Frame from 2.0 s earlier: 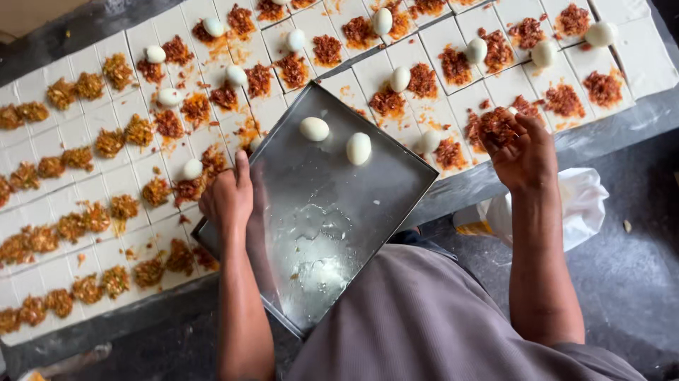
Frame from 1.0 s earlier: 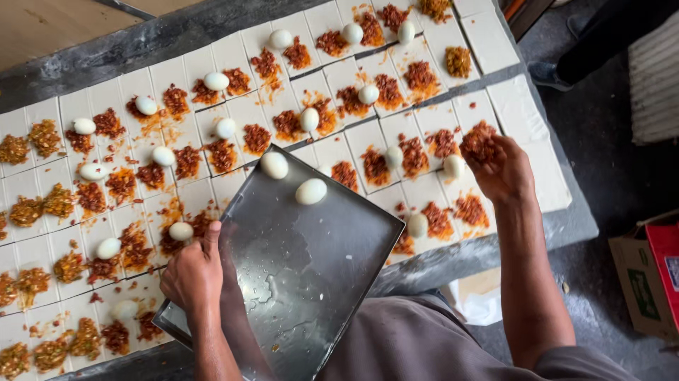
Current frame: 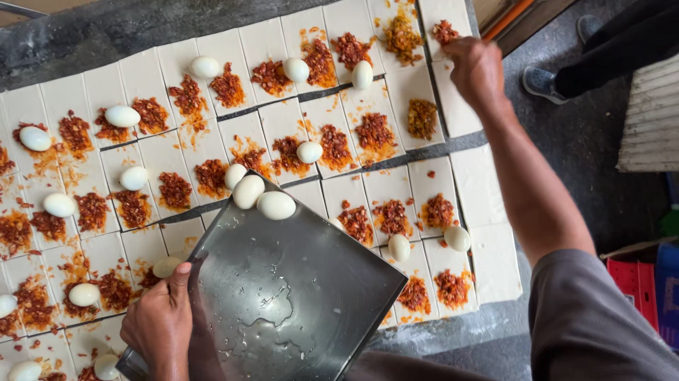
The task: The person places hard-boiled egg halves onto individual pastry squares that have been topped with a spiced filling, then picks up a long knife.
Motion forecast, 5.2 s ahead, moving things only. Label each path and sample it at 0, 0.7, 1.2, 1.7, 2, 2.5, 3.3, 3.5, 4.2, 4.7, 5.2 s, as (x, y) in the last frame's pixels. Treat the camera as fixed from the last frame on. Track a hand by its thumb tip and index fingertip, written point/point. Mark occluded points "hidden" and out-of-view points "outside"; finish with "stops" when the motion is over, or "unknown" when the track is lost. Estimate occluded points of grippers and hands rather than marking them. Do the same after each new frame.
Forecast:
rectangular steel tray: (274, 296) (259, 332) (254, 350) (236, 360) outside outside outside outside outside (161, 380) (145, 378)
peeled boiled egg: (248, 192) (233, 204) (228, 223) (209, 232) (160, 275) (108, 311) (81, 331) (90, 322) (81, 297) (101, 279) (89, 275)
peeled boiled egg: (276, 205) (262, 218) (258, 232) (240, 239) (193, 274) (147, 306) (123, 292) (128, 292) (112, 297) (129, 281) (118, 278)
handful of red spiced filling: (450, 38) (470, 116) (480, 162) (490, 206) (495, 194) (389, 210) (356, 216) (342, 210) (296, 177) (263, 153) hidden
left hand: (187, 267)/(177, 303) (167, 298)/(160, 326) (159, 322)/(150, 345) (141, 337)/(137, 354) outside outside outside outside outside outside (38, 375)/outside
right hand: (463, 50)/(450, 40) (479, 146)/(461, 127) (487, 222)/(486, 201) (505, 203)/(498, 196) (504, 194)/(505, 188) (388, 195)/(384, 190) (355, 206)/(348, 206) (334, 203)/(329, 205) (276, 268)/(273, 271) (261, 149)/(254, 147) (260, 132)/(254, 137)

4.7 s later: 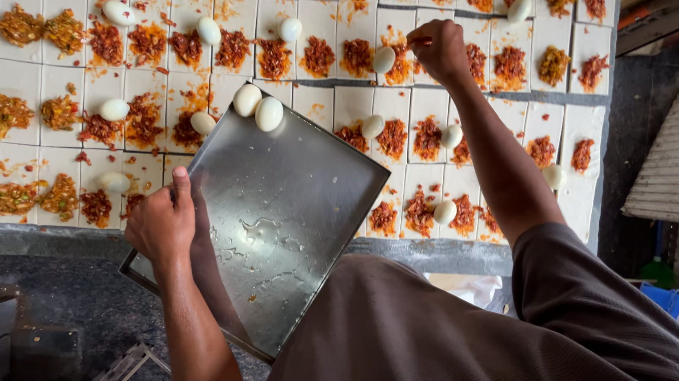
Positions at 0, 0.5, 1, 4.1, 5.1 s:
rectangular steel tray: (263, 217) (256, 205) (245, 202) (237, 205) (276, 197)
peeled boiled egg: (247, 99) (241, 91) (229, 91) (206, 111) (280, 87)
peeled boiled egg: (268, 113) (263, 104) (253, 103) (228, 118) (296, 104)
handful of red spiced filling: (416, 44) hidden hidden hidden (540, 194)
left hand: (182, 171)/(179, 211) (176, 160)/(176, 199) (171, 161)/(172, 201) (157, 183)/(169, 216) (210, 147)/(199, 170)
right hand: (416, 40)/(411, 36) (410, 30)/(401, 34) (346, 34)/(342, 40) outside (564, 189)/(549, 178)

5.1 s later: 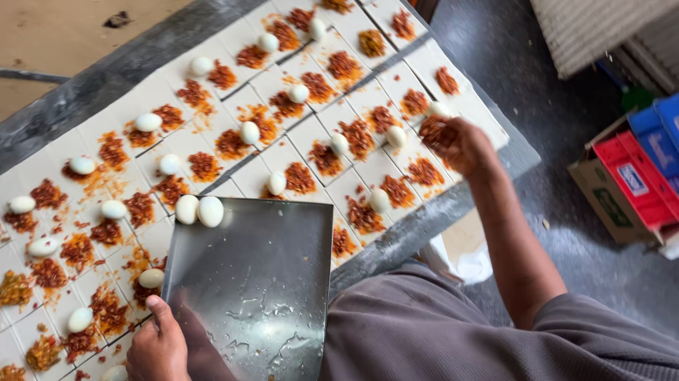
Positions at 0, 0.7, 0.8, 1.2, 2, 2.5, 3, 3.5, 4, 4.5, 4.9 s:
rectangular steel tray: (246, 291) (257, 277) (261, 276) (270, 276) (253, 328) outside outside outside outside outside outside
peeled boiled egg: (188, 210) (216, 181) (222, 181) (233, 173) (205, 239) (218, 296) (214, 307) (205, 317) (181, 331) (163, 351) (159, 373)
peeled boiled egg: (210, 212) (237, 186) (242, 186) (253, 179) (238, 234) (247, 280) (245, 289) (239, 301) (212, 315) (196, 335) (186, 354)
handful of red spiced filling: (437, 133) (489, 125) (485, 132) stops
left hand: (158, 296)/(170, 317) (182, 259)/(183, 289) (185, 258)/(185, 288) (193, 251)/(189, 277) (150, 348)/(169, 376) outside outside outside outside outside outside
right hand: (446, 119)/(431, 118) (490, 144)/(488, 125) (481, 153)/(487, 131) (504, 128)/(495, 124) (426, 156)/(428, 146) (354, 194)/(345, 193) (348, 197)/(345, 202) (295, 264)/(289, 263) (276, 295)/(274, 297) (243, 312)/(239, 318) (269, 319)/(260, 321)

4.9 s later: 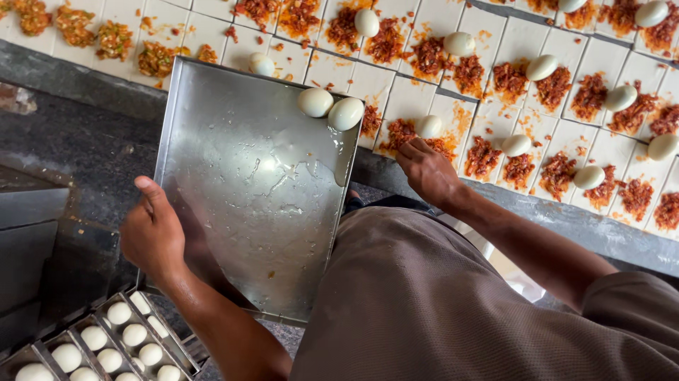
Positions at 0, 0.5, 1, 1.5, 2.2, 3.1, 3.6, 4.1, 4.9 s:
rectangular steel tray: (253, 188) (255, 202) (269, 193) (284, 174) (350, 130) (462, 130) (443, 127) (441, 138) (479, 132)
peeled boiled egg: (315, 103) (300, 107) (331, 102) (358, 89) (452, 101) (545, 131) (518, 113) (516, 108) (594, 119)
peeled boiled egg: (346, 113) (334, 116) (362, 113) (388, 105) (475, 121) (568, 147) (538, 130) (532, 131) (606, 144)
left hand: (145, 179)/(171, 218) (141, 202)/(167, 227) (164, 182)/(188, 212) (185, 148)/(196, 175) (303, 54)/(281, 89) (461, 43)/(413, 73) (443, 46)/(390, 88) (432, 61)/(387, 112) (478, 40)/(419, 82)
right hand: (411, 161)/(399, 154) (376, 115)/(370, 115) (454, 65)/(444, 71) (439, 49)/(430, 44) (555, 114)/(550, 103) outside unknown

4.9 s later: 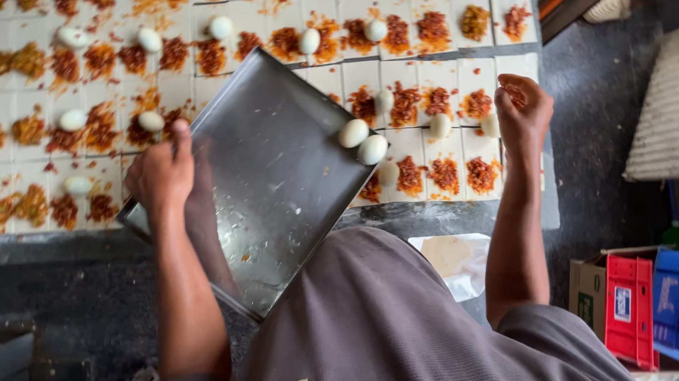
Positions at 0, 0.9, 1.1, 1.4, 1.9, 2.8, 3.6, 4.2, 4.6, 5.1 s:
rectangular steel tray: (257, 180) (245, 183) (256, 180) (274, 173) (276, 176) (261, 181) (269, 182) (259, 246) (246, 268) (276, 340)
peeled boiled egg: (353, 133) (334, 149) (356, 127) (366, 106) (435, 68) outside hidden hidden hidden hidden
peeled boiled egg: (372, 149) (366, 155) (364, 157) (381, 141) (444, 105) (543, 5) (530, 119) (531, 129) (531, 129) hidden
left hand: (183, 122)/(181, 161) (182, 114)/(179, 149) (190, 115)/(187, 152) (210, 108)/(205, 152) (211, 114)/(203, 146) (187, 137)/(182, 171) (191, 130)/(194, 167) (167, 218)/(179, 243) (160, 234)/(168, 252) (232, 276)/(218, 278)
right hand: (502, 92)/(504, 77) (340, 167)/(322, 138) (356, 147)/(351, 109) (371, 107)/(363, 93) (437, 71)/(428, 62) outside (517, 117)/(547, 100) (445, 152)/(458, 137) (404, 232)/(415, 220) (414, 362)/(396, 361)

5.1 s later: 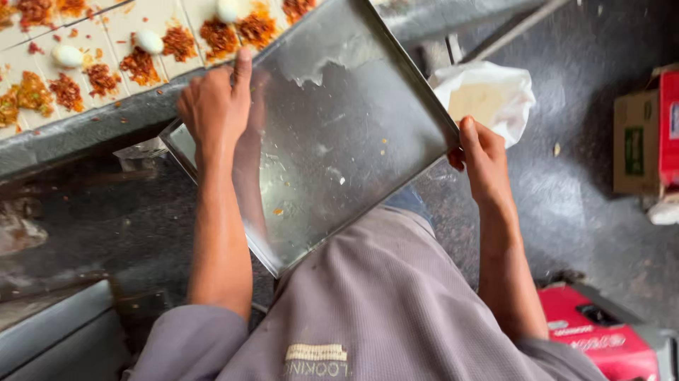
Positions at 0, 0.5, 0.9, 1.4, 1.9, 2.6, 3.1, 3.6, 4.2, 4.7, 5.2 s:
rectangular steel tray: (316, 132) (389, 142) (452, 197) (535, 340) outside outside outside outside outside stops
left hand: (250, 51)/(239, 88) (351, 44)/(313, 74) (512, 111)/(451, 101) (608, 281)/(578, 253) outside outside outside outside outside outside outside
right hand: (471, 120)/(449, 133) (505, 177)/(487, 190) (517, 302)/(498, 290) outside outside outside outside outside outside outside outside

